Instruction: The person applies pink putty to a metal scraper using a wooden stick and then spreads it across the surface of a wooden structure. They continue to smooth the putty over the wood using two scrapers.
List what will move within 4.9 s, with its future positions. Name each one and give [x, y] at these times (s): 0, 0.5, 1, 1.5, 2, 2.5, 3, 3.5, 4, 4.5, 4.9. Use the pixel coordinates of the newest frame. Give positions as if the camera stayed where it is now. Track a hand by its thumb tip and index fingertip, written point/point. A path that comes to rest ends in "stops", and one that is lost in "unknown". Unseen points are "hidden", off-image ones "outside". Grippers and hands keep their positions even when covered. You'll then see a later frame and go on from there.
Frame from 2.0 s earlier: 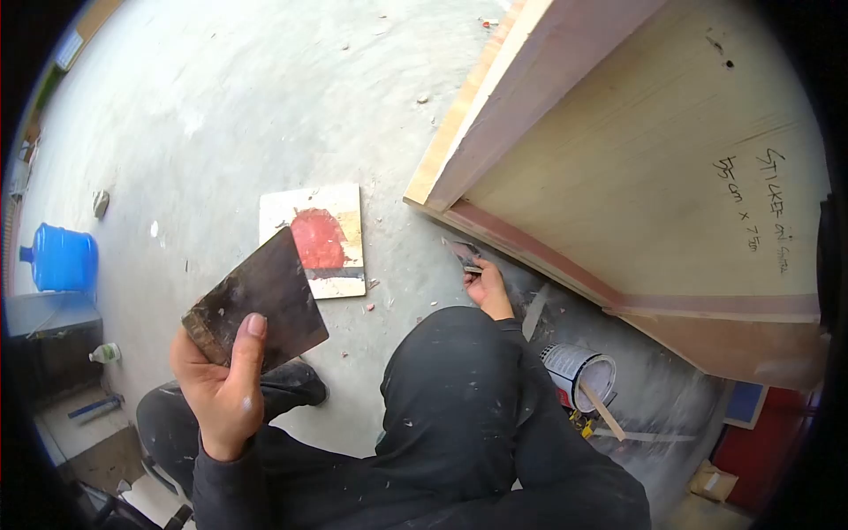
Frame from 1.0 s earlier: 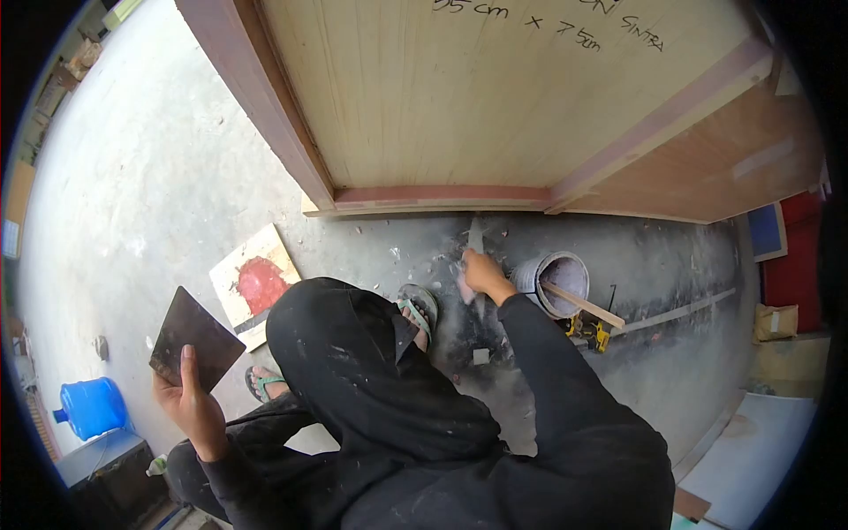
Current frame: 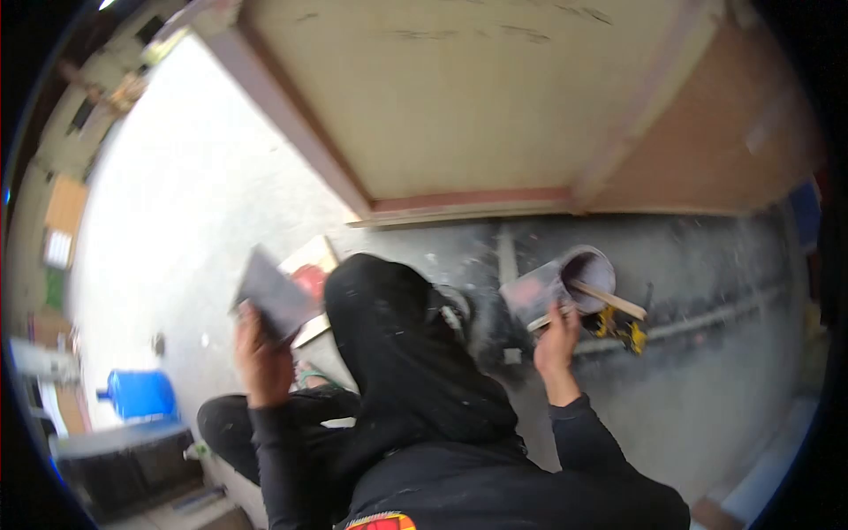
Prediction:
dark square metal scraper: [276, 294] [320, 270] [315, 280] [282, 279] [294, 272] [301, 272] [309, 266] [424, 220] [547, 233] [542, 231] [567, 252]
pink-stained metal scraper with edge grip: [535, 295] [325, 221] [321, 261] [285, 263] [301, 257] [310, 258] [318, 253] [406, 176] [527, 200] [516, 196] [553, 219]
wooden stirring stick: [608, 298] [608, 298] [608, 298] [605, 289] [594, 278] [597, 275] [596, 305] [599, 325] [595, 324] [589, 321] [596, 309]
left hand: [247, 309]/[256, 291] [290, 279]/[312, 250] [297, 279]/[309, 269] [264, 285]/[274, 271] [267, 275]/[282, 263] [275, 273]/[292, 264] [281, 269]/[297, 259] [383, 207]/[397, 194] [541, 208]/[541, 213] [537, 206]/[534, 213] [560, 227]/[566, 232]
right hand: [553, 301]/[554, 294] [346, 239]/[342, 231] [599, 272]/[615, 258] [629, 287]/[634, 285] [614, 274]/[616, 270] [615, 285]/[615, 283] [611, 315]/[615, 314] [617, 375]/[618, 372] [605, 378]/[608, 370] [597, 374]/[594, 371] [604, 374]/[600, 366]

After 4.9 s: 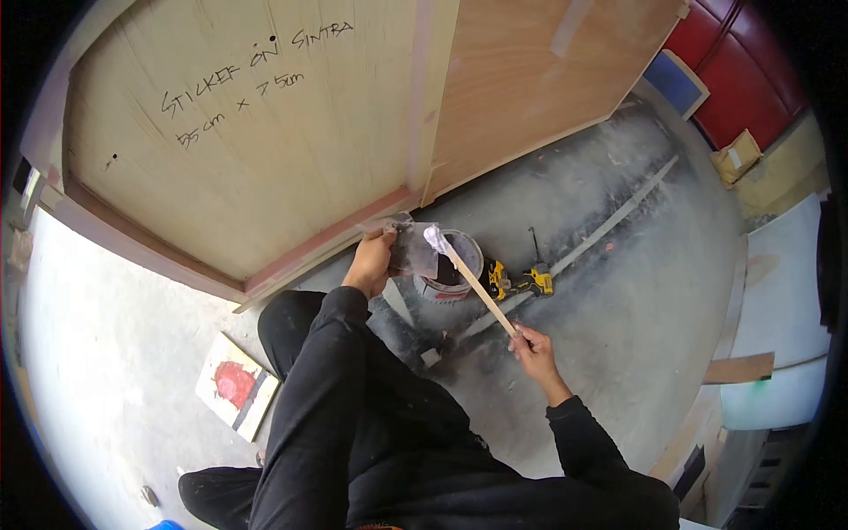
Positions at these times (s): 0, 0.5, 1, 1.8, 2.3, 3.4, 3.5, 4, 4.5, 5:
dark square metal scraper: [412, 249] [412, 236] [404, 234] [392, 232] [388, 230] [218, 386] [210, 387] [174, 390] [66, 428] hidden
pink-stained metal scraper with edge grip: [384, 227] [386, 212] [378, 211] [368, 210] [366, 211] [180, 360] [178, 365] [199, 336] [102, 345] hidden
wooden stirring stick: [473, 282] [475, 269] [472, 255] [473, 259] [478, 279] [457, 269] stops
left hand: [393, 231]/[404, 231] [384, 219]/[401, 215] [375, 221]/[392, 214] [362, 221]/[379, 209] [360, 221]/[377, 209] [188, 386]/[195, 355] [186, 391]/[190, 364] [165, 400]/[165, 383] [64, 443]/[61, 424] unknown
right hand: [513, 334]/[506, 328] [517, 324]/[517, 308] [519, 318]/[519, 301] [522, 319]/[522, 301] [520, 324]/[519, 306] [190, 328]/[190, 344] [185, 345]/[189, 354] [195, 317]/[195, 317] [99, 342]/[103, 339] unknown

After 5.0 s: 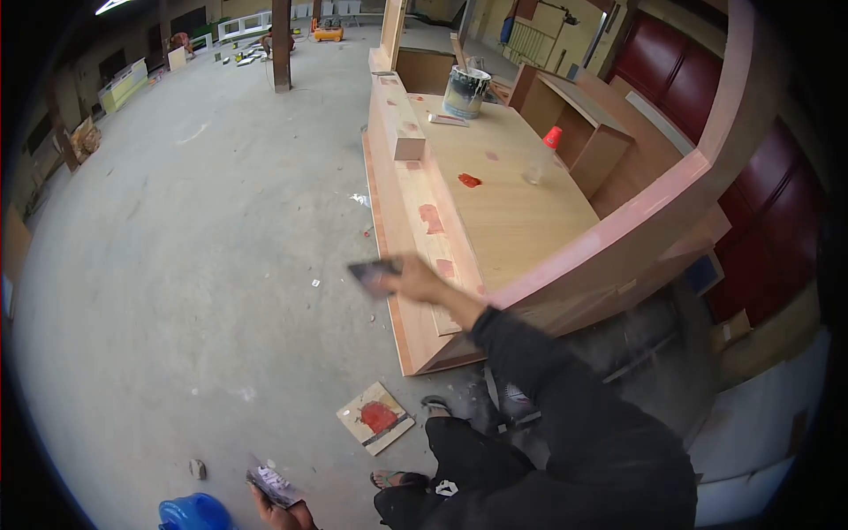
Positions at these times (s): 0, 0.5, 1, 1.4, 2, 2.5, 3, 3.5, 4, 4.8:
dark square metal scraper: [274, 486] [299, 475] [302, 439] [305, 447] [334, 397] [393, 395] [438, 372] [466, 379] [409, 441] [347, 461]
pink-stained metal scraper with edge grip: [375, 277] [491, 180] [486, 181] [481, 187] [436, 229] [448, 377] [508, 344] [510, 363] [494, 427] [475, 472]
left hand: [268, 495]/[257, 466] [305, 485]/[284, 462] [300, 450]/[290, 426] [301, 454]/[291, 436] [303, 401]/[313, 376] [361, 398]/[375, 382] [412, 373]/[413, 357] [450, 377]/[452, 360] [383, 442]/[390, 426] [323, 462]/[336, 448]
right hand: [373, 282]/[371, 268] [501, 182]/[490, 179] [497, 184]/[481, 180] [494, 186]/[479, 181] [446, 234]/[426, 209] [455, 399]/[442, 379] [522, 372]/[509, 360] [522, 386]/[511, 371] [500, 443]/[494, 424] [480, 486]/[467, 472]

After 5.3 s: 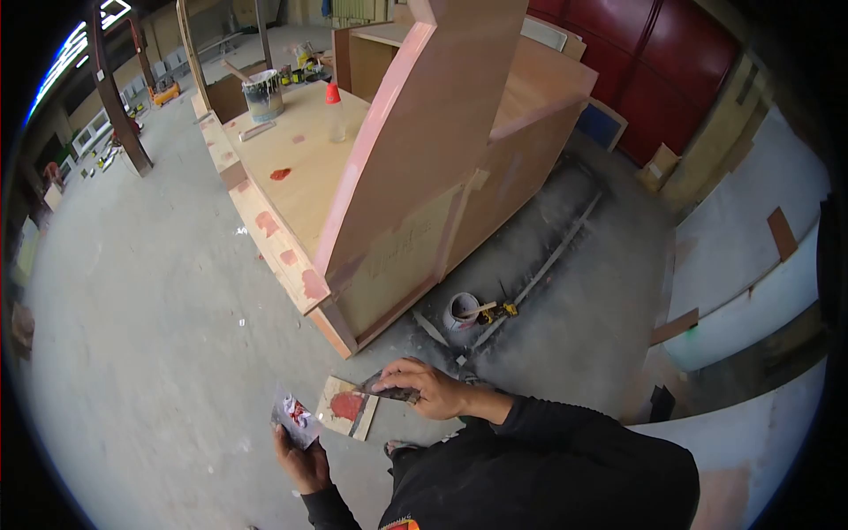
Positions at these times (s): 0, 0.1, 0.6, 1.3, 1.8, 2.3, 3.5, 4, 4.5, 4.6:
dark square metal scraper: [297, 419] [307, 410] [404, 306] [361, 357] [356, 364] [383, 299] [409, 298] [417, 289] [421, 286] [436, 296]
pink-stained metal scraper with edge grip: [387, 387] [399, 375] [499, 252] [396, 335] [392, 335] [462, 254] [466, 250] [454, 265] [463, 276] [465, 268]
left hand: [275, 428]/[279, 410] [284, 421]/[289, 404] [384, 324]/[385, 305] [340, 366]/[347, 353] [335, 370]/[337, 355] [368, 320]/[363, 306] [389, 316]/[384, 301] [396, 304]/[393, 287] [418, 303]/[406, 294] [437, 305]/[428, 294]
right hand: [405, 398]/[377, 387] [418, 384]/[391, 374] [501, 262]/[487, 239] [424, 351]/[390, 346] [430, 345]/[387, 347] [472, 252]/[455, 243] [485, 272]/[463, 266] [476, 285]/[450, 274] [473, 258]/[458, 258] [474, 246]/[458, 245]

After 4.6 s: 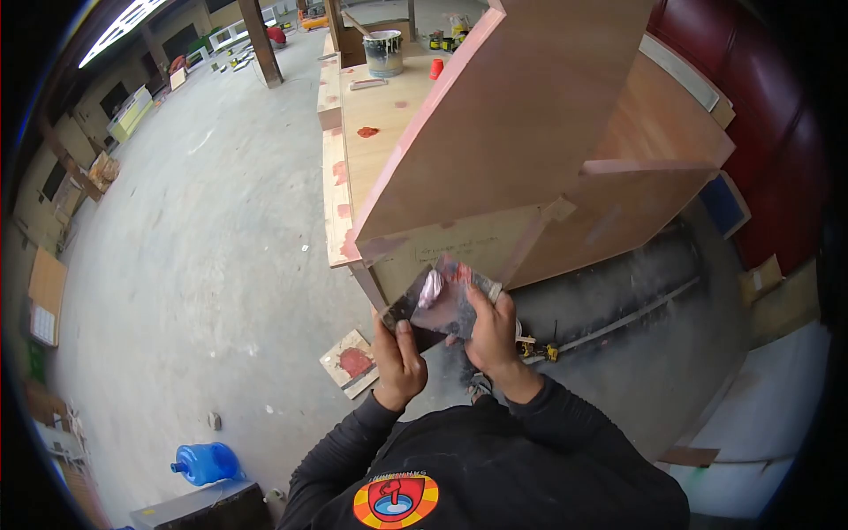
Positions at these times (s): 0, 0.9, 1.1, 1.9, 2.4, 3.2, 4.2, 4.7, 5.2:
dark square metal scraper: [407, 313] [404, 301] [405, 296] [411, 324] [389, 296] [393, 298] [399, 302] [404, 307] [408, 302]
pink-stained metal scraper with edge grip: [456, 299] [457, 280] [449, 283] [454, 281] [465, 288] [468, 283] [452, 296] [460, 282] [455, 288]
left hand: [401, 322]/[401, 306] [383, 298]/[389, 283] [385, 296]/[393, 280] [399, 318]/[399, 305] [357, 299]/[367, 280] [362, 301]/[369, 284] [371, 303]/[383, 290] [385, 309]/[389, 297] [380, 300]/[391, 284]
right hand: [477, 281]/[463, 271] [474, 316]/[444, 302] [473, 319]/[435, 296] [475, 276]/[464, 264] [482, 311]/[459, 294] [493, 306]/[468, 285] [473, 321]/[443, 307] [474, 317]/[445, 302] [476, 325]/[445, 303]

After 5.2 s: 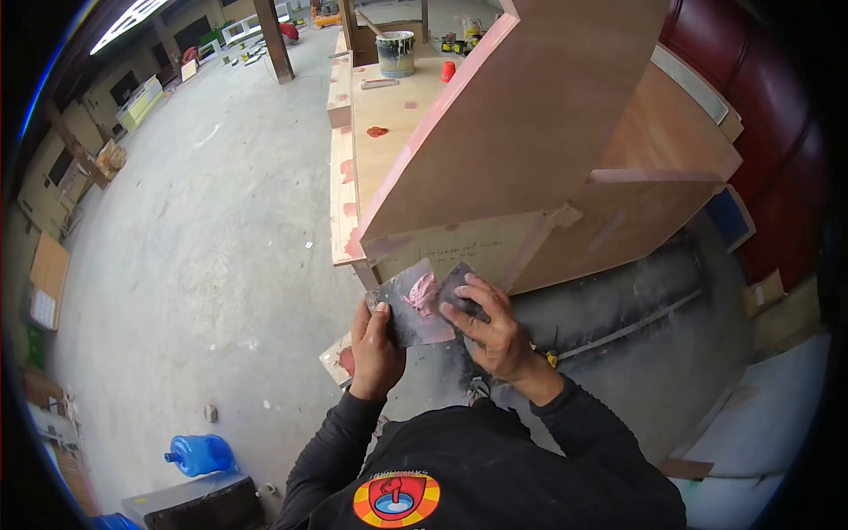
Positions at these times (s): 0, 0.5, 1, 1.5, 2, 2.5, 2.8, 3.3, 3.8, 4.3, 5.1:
dark square metal scraper: [409, 305] [401, 296] [410, 303] [404, 311] [403, 305] [405, 311] [410, 306] [405, 310] [404, 302] [392, 294] [411, 306]
pink-stained metal scraper with edge grip: [457, 293] [461, 314] [443, 312] [466, 297] [469, 297] [462, 300] [438, 306] [459, 288] [444, 297] [468, 312] [456, 309]
left hand: [382, 301]/[393, 285] [380, 308]/[383, 294] [393, 311]/[404, 298] [383, 309]/[389, 296] [372, 307]/[382, 289] [397, 327]/[396, 310] [394, 314]/[404, 298] [383, 308]/[390, 295] [382, 301]/[393, 283] [363, 301]/[370, 289] [384, 310]/[391, 291]
right hand: [477, 330]/[446, 307] [479, 306]/[469, 293] [451, 343]/[442, 320] [477, 333]/[457, 315] [488, 327]/[463, 305] [479, 296]/[473, 288] [460, 317]/[455, 290] [478, 327]/[462, 306] [470, 334]/[440, 306] [492, 302]/[479, 298] [473, 338]/[454, 309]

